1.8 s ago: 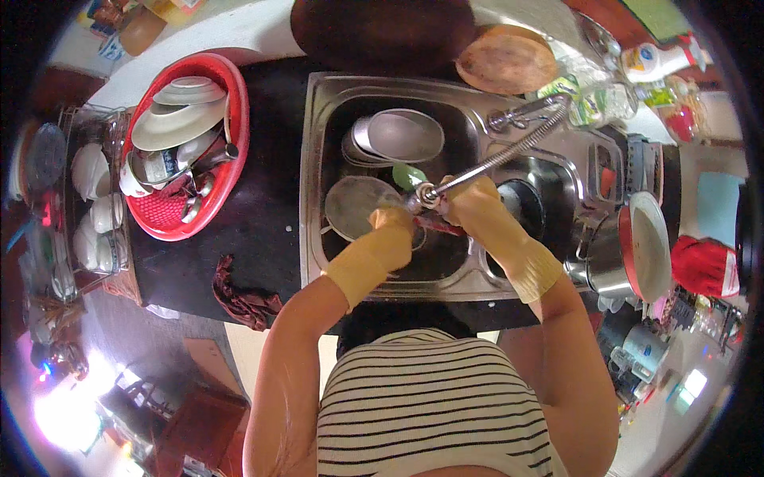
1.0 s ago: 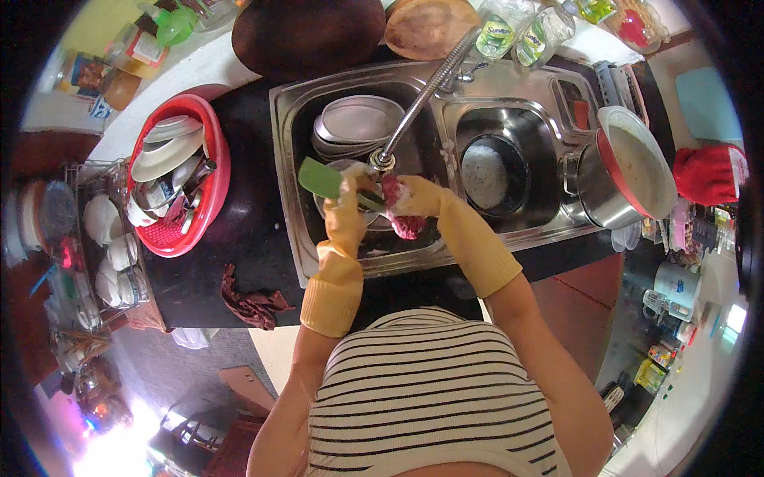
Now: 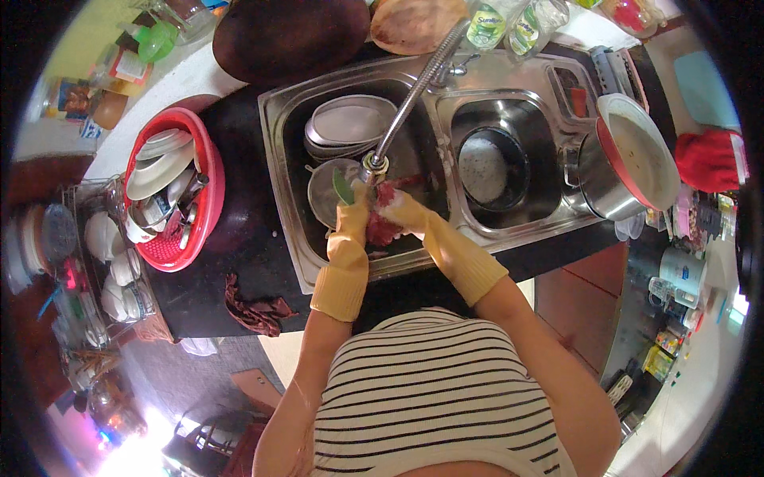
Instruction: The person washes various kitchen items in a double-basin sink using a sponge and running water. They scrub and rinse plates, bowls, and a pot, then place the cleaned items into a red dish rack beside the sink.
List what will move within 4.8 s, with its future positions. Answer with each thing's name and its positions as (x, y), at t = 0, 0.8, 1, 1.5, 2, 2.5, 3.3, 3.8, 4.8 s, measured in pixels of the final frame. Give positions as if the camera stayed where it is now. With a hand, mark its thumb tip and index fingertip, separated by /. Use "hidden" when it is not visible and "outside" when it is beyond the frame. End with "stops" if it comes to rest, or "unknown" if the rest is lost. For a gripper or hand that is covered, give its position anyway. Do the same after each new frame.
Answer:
green spatula: (347, 193) (358, 209) (355, 185) (355, 187) (350, 182) (372, 211) (377, 203) (388, 199) (407, 191)
red mesh sponge: (384, 215) (393, 175) (405, 168) (399, 188) (392, 205) (384, 188) (403, 164) (404, 175) (399, 202)
left hand: (358, 181)/(358, 190) (389, 193)/(386, 203) (381, 194)/(382, 203) (374, 197)/(375, 211) (359, 201)/(364, 202) (386, 218)/(391, 217) (359, 226)/(348, 224) (373, 218)/(362, 217) (354, 213)/(345, 232)
right hand: (375, 209)/(369, 204) (379, 185)/(379, 177) (396, 172)/(395, 164) (390, 176)/(388, 183) (401, 200)/(399, 194) (369, 177)/(376, 163) (377, 170)/(379, 170) (395, 163)/(394, 165) (380, 202)/(384, 208)

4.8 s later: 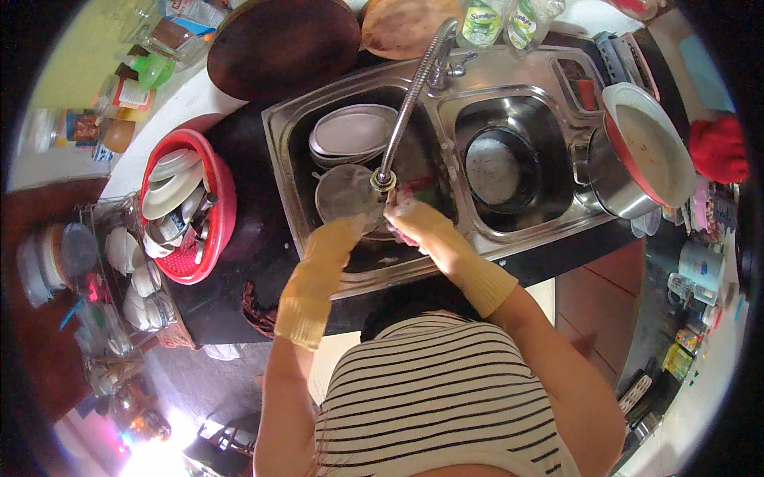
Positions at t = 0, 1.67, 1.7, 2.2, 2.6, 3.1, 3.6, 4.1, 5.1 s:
green spatula: (412, 198) (421, 219) stops
red mesh sponge: (406, 209) (394, 193) (388, 198) (384, 208) (386, 214) (403, 174) (371, 222) (366, 219) (486, 163)
oval metal dish: (357, 130) (405, 194) (404, 196) (376, 196) (380, 194) (385, 221) (382, 208) (387, 210) (414, 169)
oval metal dish: (314, 145) (314, 145) (314, 145) (314, 145) (314, 145) (314, 145) (314, 145) (314, 145) (343, 139)
left hand: (361, 222)/(354, 240) (369, 205)/(366, 197) (370, 203)/(367, 195) (359, 194)/(356, 185) (347, 190)/(349, 185) (341, 210)/(351, 223) (360, 220)/(358, 208) (367, 216)/(363, 209) (325, 164)/(324, 162)
right hand: (387, 210)/(391, 216) (382, 205)/(384, 194) (377, 209)/(381, 201) (376, 201)/(377, 196) (388, 221)/(379, 204) (378, 192)/(380, 189) (372, 236)/(376, 218) (382, 192)/(386, 189) (476, 169)/(484, 158)

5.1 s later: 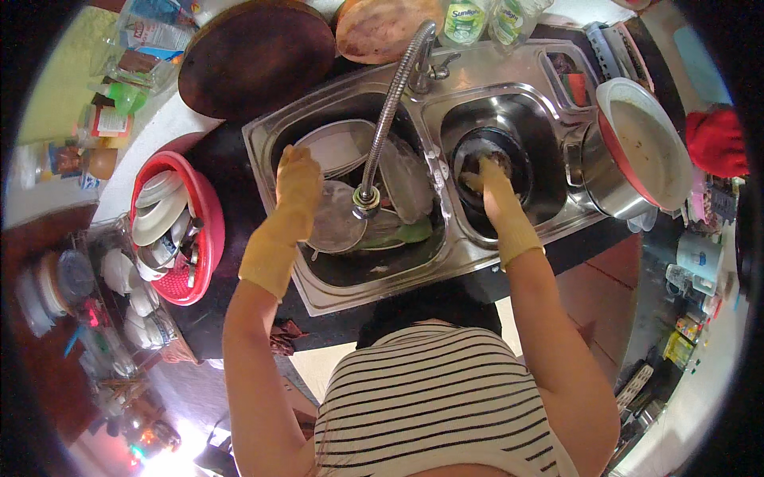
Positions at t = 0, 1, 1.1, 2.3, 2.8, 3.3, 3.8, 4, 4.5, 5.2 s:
red mesh sponge: (483, 165) (350, 227) (356, 202) (383, 222) (360, 235) (359, 216) (350, 221) (375, 220) (422, 183) (508, 167)
oval metal dish: (334, 147) (382, 199) (378, 212) (363, 233) (367, 231) (368, 224) (379, 220) (357, 227) (368, 205) (397, 179)
left hand: (318, 171)/(317, 168) (371, 223)/(363, 208) (372, 222)/(359, 205) (347, 223)/(338, 220) (339, 228)/(346, 224) (340, 224)/(344, 221) (343, 223)/(343, 209) (329, 227)/(330, 210) (347, 213)/(349, 211) (326, 165)/(323, 164)
right hand: (474, 172)/(482, 160) (354, 227)/(357, 202) (360, 204)/(369, 186) (380, 220)/(390, 213) (365, 227)/(365, 219) (356, 235)/(350, 230) (354, 258)/(345, 253) (388, 239)/(381, 232) (431, 190)/(434, 176) (501, 176)/(512, 165)

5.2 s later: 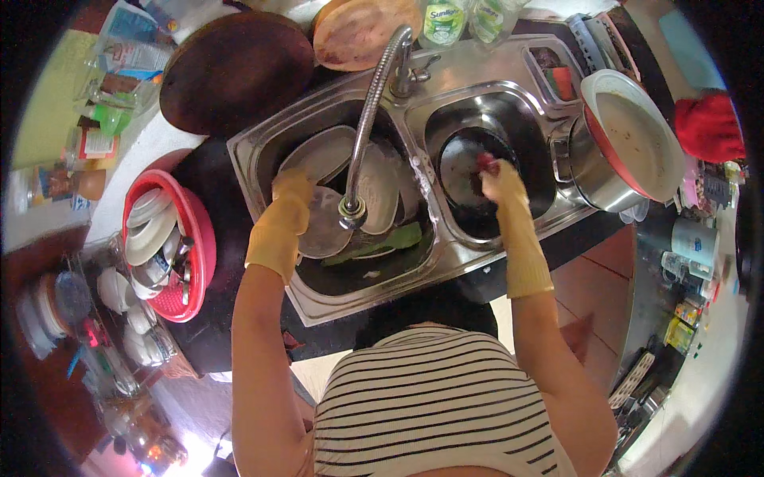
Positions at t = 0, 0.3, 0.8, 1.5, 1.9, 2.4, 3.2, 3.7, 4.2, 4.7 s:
red mesh sponge: (487, 165) (473, 161) (486, 167) (405, 191) (336, 197) (371, 178) (389, 193) (387, 229) (372, 237) (354, 258)
oval metal dish: (319, 157) (316, 160) (303, 172) (321, 195) (310, 177) (336, 222) (384, 253) (369, 245) (376, 240) (369, 225)
left hand: (306, 180)/(303, 178) (301, 174)/(305, 172) (313, 170)/(302, 169) (313, 200)/(313, 191) (306, 182)/(305, 178) (298, 227)/(322, 215) (372, 265)/(369, 254) (353, 242)/(345, 231) (357, 234)/(360, 225) (333, 234)/(330, 217)
right hand: (481, 174)/(491, 161) (462, 178)/(464, 162) (477, 160)/(480, 163) (392, 191)/(383, 164) (337, 202)/(328, 197) (359, 181)/(352, 179) (378, 207)/(380, 195) (396, 235)/(397, 227) (368, 244)/(365, 235) (355, 255)/(356, 252)

